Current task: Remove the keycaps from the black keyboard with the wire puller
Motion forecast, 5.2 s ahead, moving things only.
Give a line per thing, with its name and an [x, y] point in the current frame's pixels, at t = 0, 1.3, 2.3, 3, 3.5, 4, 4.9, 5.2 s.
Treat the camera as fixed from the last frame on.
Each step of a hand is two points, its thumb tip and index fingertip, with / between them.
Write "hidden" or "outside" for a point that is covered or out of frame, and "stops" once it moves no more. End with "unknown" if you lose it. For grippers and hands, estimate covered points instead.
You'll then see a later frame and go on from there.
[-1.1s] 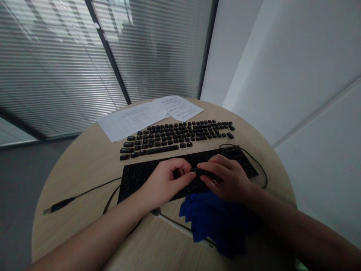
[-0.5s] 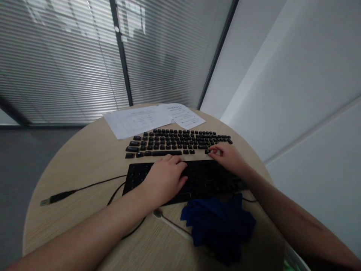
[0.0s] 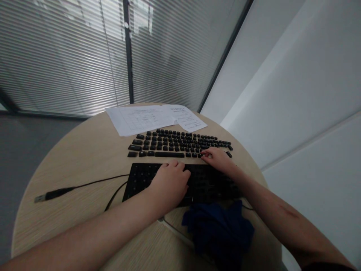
wire keycap puller: hidden [236, 184] [234, 193] [239, 187] [236, 193] [230, 209] [235, 187] [238, 196]
black keycap: hidden hidden hidden hidden [219, 182] [209, 184] [209, 182] [211, 185]
left hand: [187, 185]/[185, 180] [194, 190]/[188, 195] [192, 193]/[187, 196] [191, 199]/[188, 196] [202, 188]/[198, 188] [205, 188]/[201, 190] [211, 186]/[203, 188] [213, 191]/[204, 192]
right hand: [203, 157]/[201, 154] [230, 180]/[228, 184] [224, 197]/[226, 199] [238, 187]/[234, 190] [233, 198]/[230, 196] [222, 216]/[220, 208] [229, 186]/[226, 189] [232, 188]/[221, 184]

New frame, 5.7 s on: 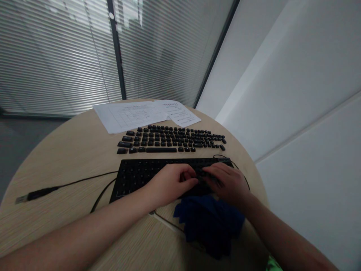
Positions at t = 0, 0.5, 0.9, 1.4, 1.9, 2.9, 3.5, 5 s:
wire keycap puller: hidden hidden hidden hidden [258, 164] [246, 166] [239, 173] [233, 179]
black keycap: [199, 173] [199, 152] stops
left hand: [196, 181]/[195, 181] [183, 175]/[184, 173] [184, 173]/[185, 171] [182, 172]/[183, 172] [181, 184]/[186, 169] [180, 191]/[186, 169] stops
right hand: [205, 175]/[202, 170] [200, 153]/[199, 151] [202, 153]/[200, 150] [205, 147]/[204, 145] [270, 154]/[252, 161] [250, 161]/[239, 167] [239, 168]/[230, 175] [227, 174]/[223, 178]

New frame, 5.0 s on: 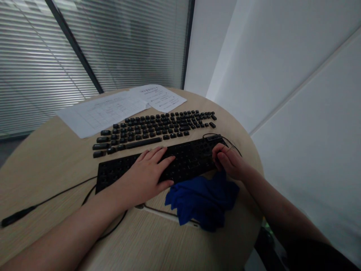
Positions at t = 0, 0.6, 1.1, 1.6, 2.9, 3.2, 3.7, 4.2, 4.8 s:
wire keycap puller: [221, 157] [224, 152] [223, 156] [219, 160] [192, 162] [181, 165] [177, 168] hidden hidden
black keycap: hidden hidden hidden hidden [169, 148] [160, 149] [156, 151] [164, 154] [181, 144]
left hand: [171, 180]/[174, 158] [171, 181]/[174, 158] [171, 182]/[174, 158] [170, 181]/[174, 158] [169, 155]/[168, 156] [163, 152]/[161, 154] [161, 156]/[157, 156] [167, 158]/[162, 158] [168, 160]/[169, 156]
right hand: [214, 154]/[212, 159] [222, 147]/[217, 155] [218, 153]/[215, 159] [212, 161]/[213, 165] [187, 163]/[185, 169] [175, 166]/[174, 172] [173, 168]/[172, 174] [183, 153]/[176, 156] [185, 145]/[181, 142]

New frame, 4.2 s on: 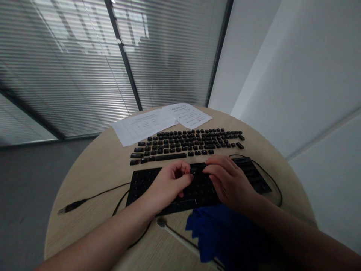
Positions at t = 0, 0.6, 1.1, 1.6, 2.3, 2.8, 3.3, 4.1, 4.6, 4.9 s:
wire keycap puller: hidden hidden hidden hidden hidden [268, 172] [261, 177] [258, 180] [262, 183] [262, 181]
black keycap: [193, 171] [209, 163] [217, 149] stops
left hand: [195, 176]/[190, 175] [195, 177]/[196, 173] [192, 196]/[199, 178] stops
right hand: [212, 174]/[205, 175] [213, 164]/[209, 161] [219, 152]/[217, 149] [220, 152]/[217, 150] unknown

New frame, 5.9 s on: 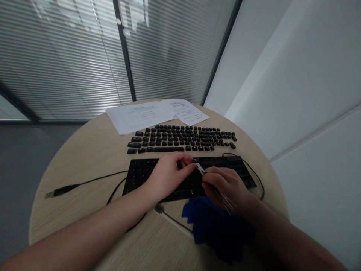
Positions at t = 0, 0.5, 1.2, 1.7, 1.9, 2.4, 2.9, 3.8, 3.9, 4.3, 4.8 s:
wire keycap puller: [213, 185] [214, 185] [209, 185] hidden hidden hidden [256, 138] [253, 172] [252, 172] [248, 171] [247, 176]
black keycap: [195, 162] [193, 164] [199, 169] [218, 151] [222, 142] [216, 147] stops
left hand: [196, 165]/[193, 167] [193, 168]/[189, 170] [203, 172]/[195, 174] [195, 171]/[198, 167] [192, 180]/[195, 165] [192, 188]/[196, 168] [191, 186]/[196, 168] [191, 183]/[195, 166] stops
right hand: [204, 182]/[202, 186] [205, 181]/[205, 186] [205, 176]/[199, 171] [218, 155]/[215, 151] [223, 146]/[222, 143] [217, 149]/[214, 147] [252, 128]/[240, 132] [250, 162]/[248, 170] [246, 164]/[245, 172] [241, 167]/[240, 174] [239, 176]/[242, 181]

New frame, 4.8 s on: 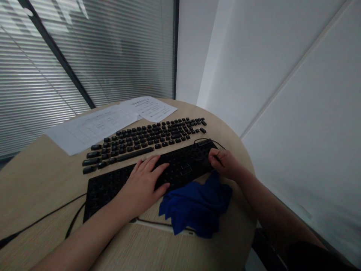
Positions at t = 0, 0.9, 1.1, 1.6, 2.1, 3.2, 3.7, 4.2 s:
wire keycap puller: [216, 158] [202, 180] [189, 190] [189, 171] [181, 184] hidden hidden [224, 125]
black keycap: hidden [177, 167] [164, 170] [154, 166] [164, 171] [192, 137] stops
left hand: [166, 183]/[167, 166] [169, 174]/[169, 170] [167, 173]/[165, 174] [159, 168]/[154, 172] [168, 175]/[163, 178] [166, 186]/[169, 167] stops
right hand: [210, 160]/[213, 164] [193, 177]/[191, 183] [179, 186]/[180, 194] [180, 166]/[180, 172] [173, 175]/[168, 171] [195, 139]/[193, 137] [196, 138]/[194, 138] [220, 113]/[211, 119]

